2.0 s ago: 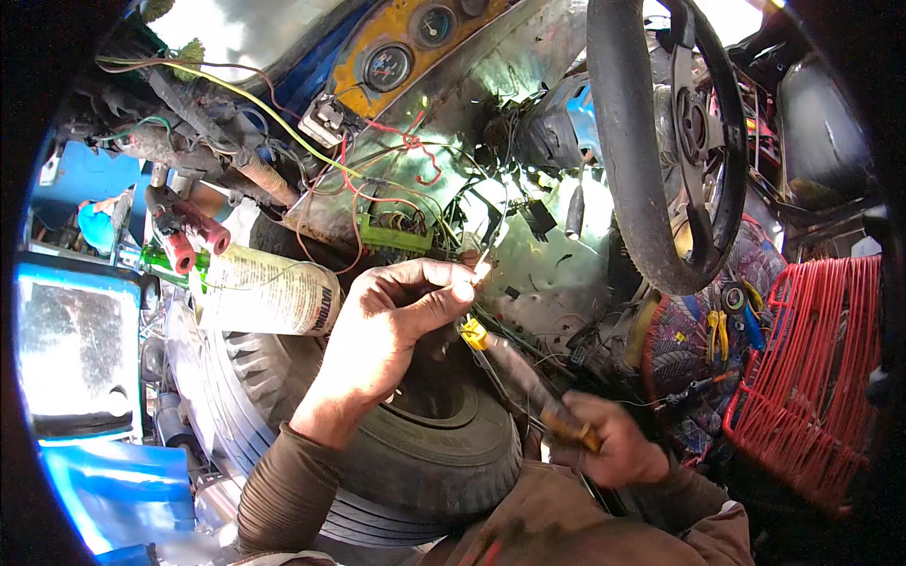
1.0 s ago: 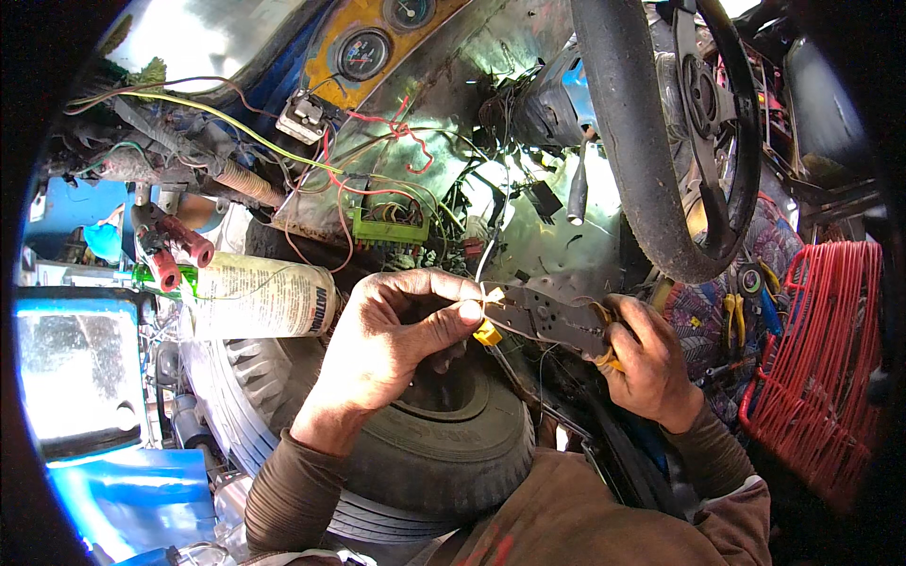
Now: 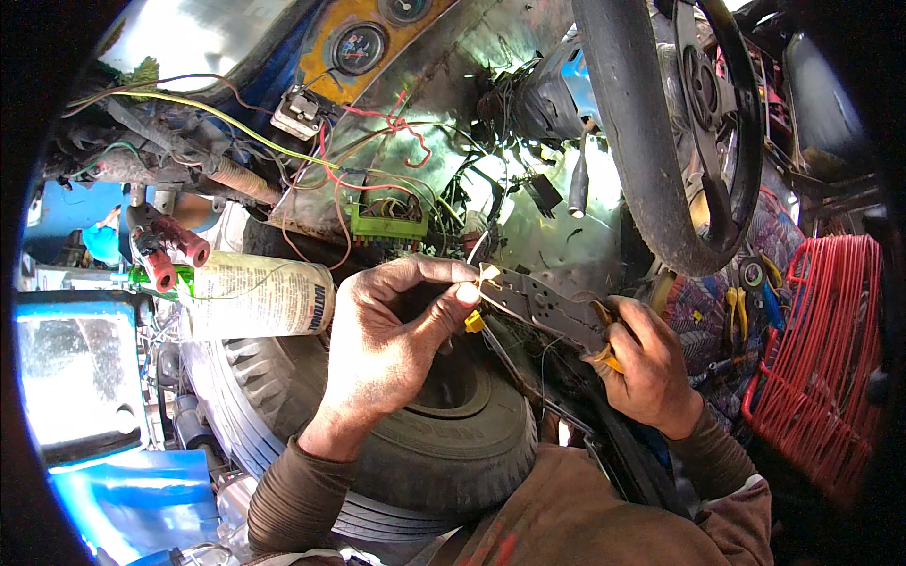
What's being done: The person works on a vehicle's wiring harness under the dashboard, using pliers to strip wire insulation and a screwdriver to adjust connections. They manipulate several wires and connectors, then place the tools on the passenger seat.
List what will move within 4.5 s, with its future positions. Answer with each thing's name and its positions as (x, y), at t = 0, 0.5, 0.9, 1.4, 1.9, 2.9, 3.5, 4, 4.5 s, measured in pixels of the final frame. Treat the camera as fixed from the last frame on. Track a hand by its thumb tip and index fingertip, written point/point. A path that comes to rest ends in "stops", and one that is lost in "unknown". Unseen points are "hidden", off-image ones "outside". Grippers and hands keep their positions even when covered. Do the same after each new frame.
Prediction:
yellow-handled crimping pliers: (561, 314) (557, 315) (540, 329) (551, 303) (539, 311) (534, 298) (532, 308) stops
yellow wire connector: (474, 321) (476, 322) (480, 321) (486, 319) (481, 318) hidden (454, 319) (456, 319) (463, 318)
left hand: (476, 293)/(475, 282) (476, 294)/(473, 286) (457, 285)/(456, 266) (480, 296)/(476, 281) (475, 299)/(474, 284) (470, 292)/(464, 273) (452, 288)/(450, 275) stops
right hand: (592, 354)/(609, 324) (596, 361)/(607, 334) (557, 400)/(583, 361) (598, 348)/(593, 310) (580, 366)/(583, 337) (576, 347)/(579, 300) (580, 355)/(573, 315) (580, 351)/(578, 317) (572, 358)/(575, 322)

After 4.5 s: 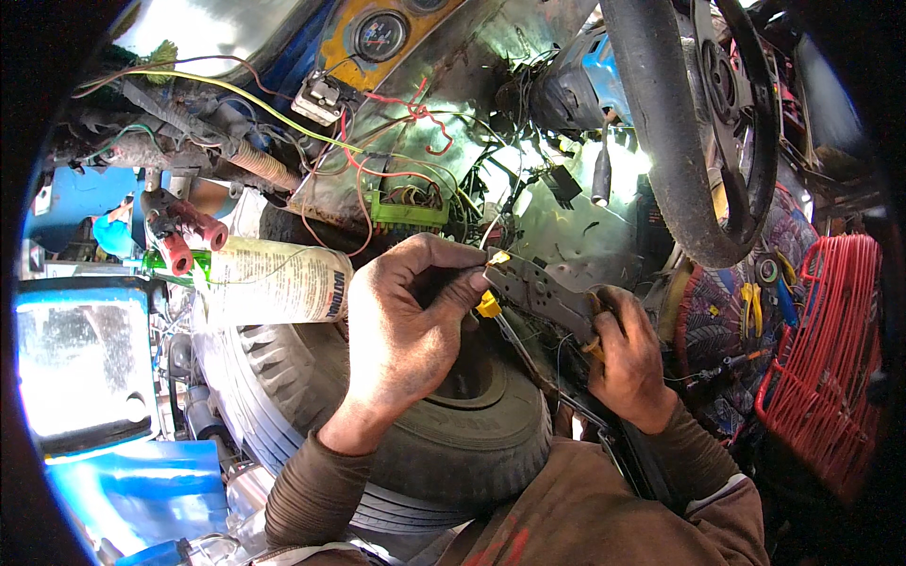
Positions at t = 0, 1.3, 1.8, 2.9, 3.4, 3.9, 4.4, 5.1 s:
yellow-handled crimping pliers: (552, 301) (545, 295) (544, 309) (733, 327) stops
white wire with brass terminal: (491, 259) (505, 266) (490, 238) (486, 259) (465, 271) (508, 254) (517, 255) (532, 276)
yellow wire connector: (487, 304) hidden (494, 306) hidden (406, 261) (506, 319) (510, 308) (517, 322)
grey and black relay with socket: hidden hidden hidden hidden hidden (530, 292) (535, 293) (543, 312)
left hand: (482, 277)/(478, 266) (485, 287)/(485, 278) (475, 291)/(473, 274) (471, 277)/(468, 261) (463, 282)/(454, 271) (504, 273)/(498, 255) (516, 273)/(510, 261) (531, 292)/(525, 281)
right hand: (591, 349)/(595, 312) (581, 351)/(582, 301) (580, 350)/(576, 302) (567, 307)/(564, 289) (536, 274)/(541, 262) (530, 319)/(527, 267) (536, 325)/(535, 258) (533, 343)/(552, 300)

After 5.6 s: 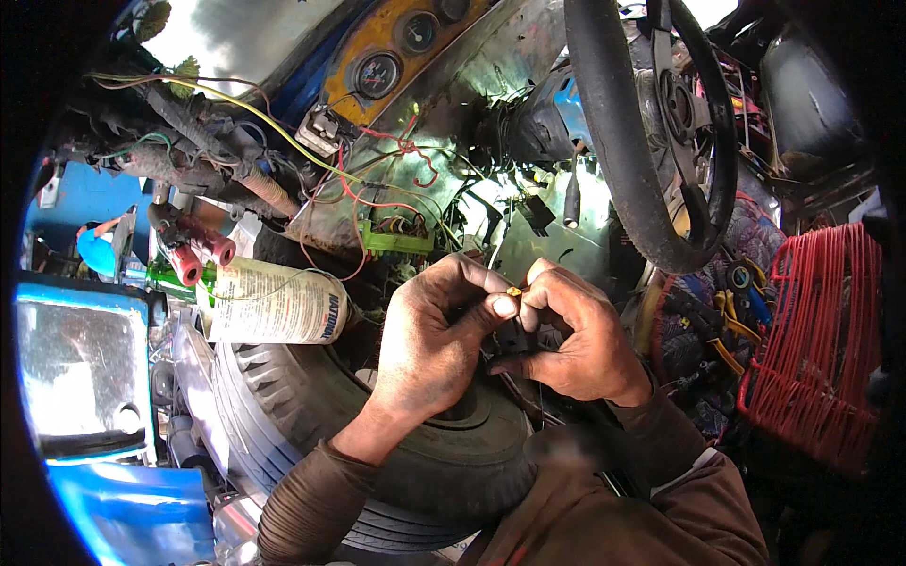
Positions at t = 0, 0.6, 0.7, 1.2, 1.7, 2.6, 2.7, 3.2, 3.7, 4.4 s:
white wire with brass terminal: (511, 291) (455, 266) (452, 263) (423, 256) (498, 273) (486, 284) (482, 287) (487, 275) hidden hidden
yellow wire connector: (515, 331) (533, 326) (530, 324) hidden hidden hidden hidden hidden (440, 283) (474, 298)
grey and black relay with socket: (510, 337) (492, 289) (490, 286) (468, 274) (552, 259) (509, 282) (505, 284) (513, 278) (435, 246) (433, 279)
left hand: (512, 304)/(503, 298) (465, 272)/(463, 264) (465, 274)/(462, 259) (443, 286)/(434, 247) (499, 290)/(490, 279) (485, 295)/(464, 267) (482, 291)/(456, 261) (474, 287)/(466, 282) (419, 272)/(404, 232) (456, 279)/(439, 255)
right hand: (503, 362)/(532, 323) (485, 335)/(534, 302) (480, 332)/(520, 298) (454, 314)/(498, 305) (562, 284)/(590, 257) (529, 296)/(531, 270) (524, 296)/(528, 271) (549, 301)/(542, 280) (516, 293)/(512, 285) (520, 335)/(521, 328)

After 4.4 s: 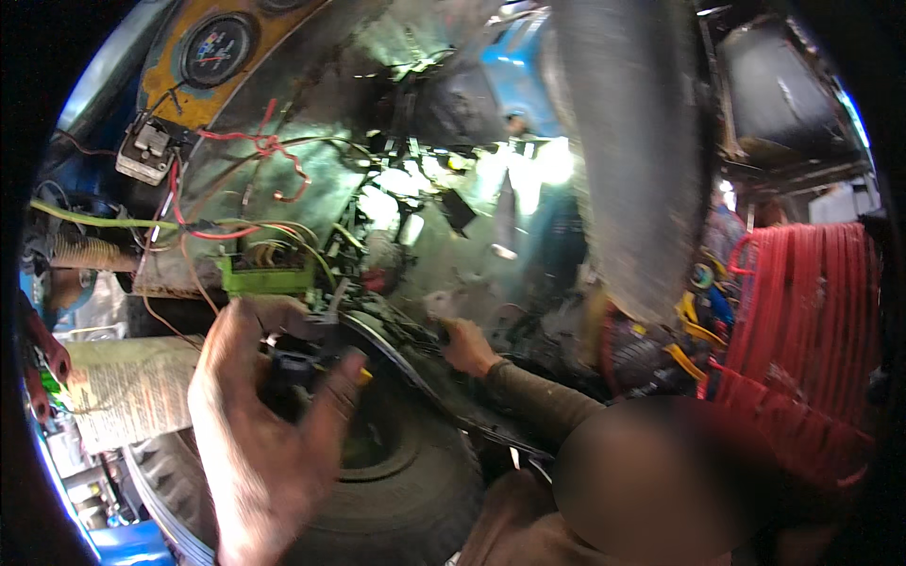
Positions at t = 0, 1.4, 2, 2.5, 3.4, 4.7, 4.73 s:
yellow wire connector: (362, 376) hidden hidden hidden (318, 363) (442, 397) (458, 396)
grey and black relay with socket: (300, 357) (388, 387) (380, 383) (373, 379) hidden hidden hidden
thin blue-grey wire: hidden (436, 361) (528, 395) (455, 350) (427, 390) (473, 427) (473, 421)
left hand: (334, 349)/(303, 319) (390, 388)/(383, 361) (360, 402)/(356, 386) (401, 395)/(374, 380) (364, 430)/(359, 427) (467, 440)/(488, 402) (471, 441)/(485, 407)
right hand: (448, 341)/(448, 333) (466, 380)/(467, 369) (622, 383)/(619, 371) (514, 367)/(520, 349) (467, 377)/(447, 364) (497, 429)/(494, 412) (494, 431)/(491, 413)

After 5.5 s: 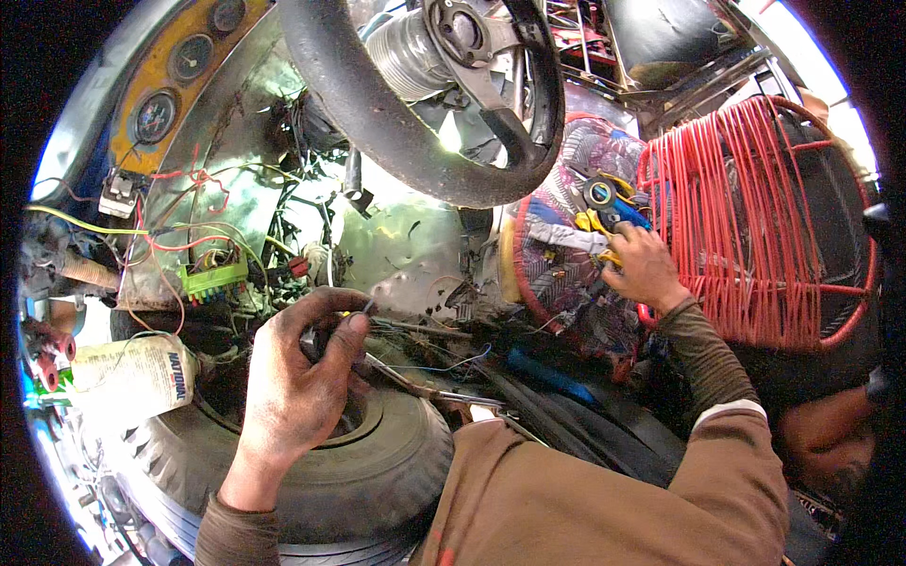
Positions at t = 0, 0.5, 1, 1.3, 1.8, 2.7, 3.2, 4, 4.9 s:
yellow-handled crimping pliers: (583, 241) (389, 311) (360, 298) (344, 298) (342, 291) (545, 238) (557, 225) stops
thin blue-grey wire: (368, 307) hidden hidden hidden hidden (360, 290) (372, 305) (383, 308) (384, 317)
small brass crimp terminal: hidden hidden hidden hidden hidden hidden (551, 257) (398, 293) (395, 308)
left hand: (359, 322)/(364, 313) (370, 328)/(371, 319) (355, 331)/(348, 306) (354, 331)/(347, 306) (355, 313)/(355, 306) (353, 303)/(353, 297) (363, 318)/(365, 302) (374, 319)/(370, 313) (376, 327)/(372, 316)
right hand: (607, 267)/(614, 243) (443, 360)/(440, 333) (427, 326)/(424, 298) (427, 325)/(422, 301) (421, 333)/(420, 306) (558, 266)/(563, 243) (561, 280)/(560, 271) (405, 290)/(401, 282) (417, 304)/(414, 295)

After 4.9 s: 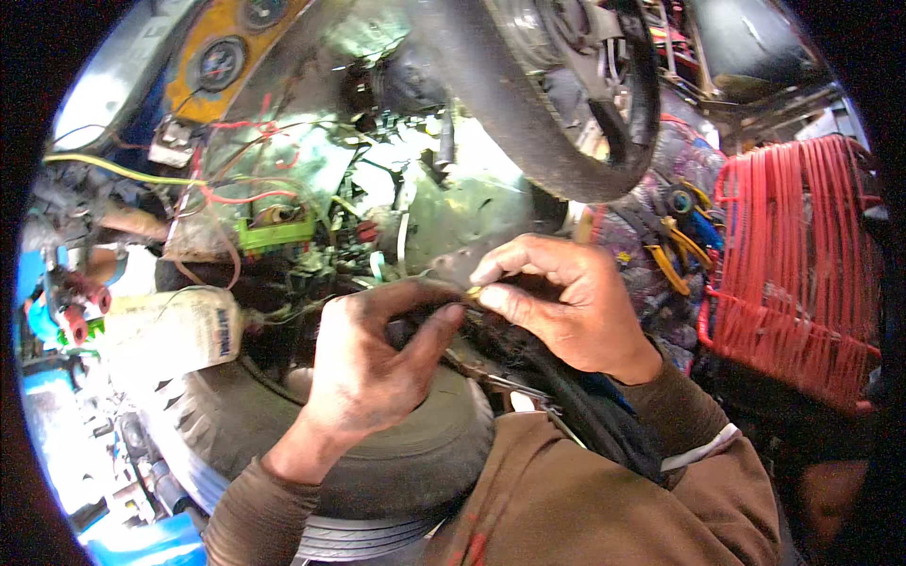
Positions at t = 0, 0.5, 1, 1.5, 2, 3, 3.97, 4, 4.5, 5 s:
yellow-handled crimping pliers: (651, 235) (650, 228) (560, 314) (517, 283) (523, 289) (500, 302) (480, 287) (479, 288) (476, 284) (476, 277)
grey and black relay with socket: (402, 330) (361, 314) (355, 306) (344, 306) (347, 311) (349, 320) (350, 321) (349, 322) (354, 319) (361, 320)
thin blue-grey wire: (463, 300) (432, 278) (435, 273) (430, 279) (430, 279) (413, 261) (405, 252) stops
small brass crimp terminal: (474, 291) (441, 267) (444, 259) (438, 262) (441, 270) (426, 252) stops
left hand: (453, 309)/(448, 296) (430, 285)/(430, 281) (431, 279)/(437, 267) (426, 284)/(430, 269) (429, 289)/(430, 281) (409, 272)/(406, 263) (408, 275)/(403, 258) (408, 275)/(403, 259) stops
right hand: (499, 291)/(496, 281) (657, 270)/(676, 248) (593, 363)/(593, 343) (560, 323)/(564, 290) (577, 322)/(580, 291) (537, 358)/(548, 319) (535, 349)/(526, 304) (534, 350)/(527, 306) (524, 346)/(521, 312) (539, 333)/(524, 290)

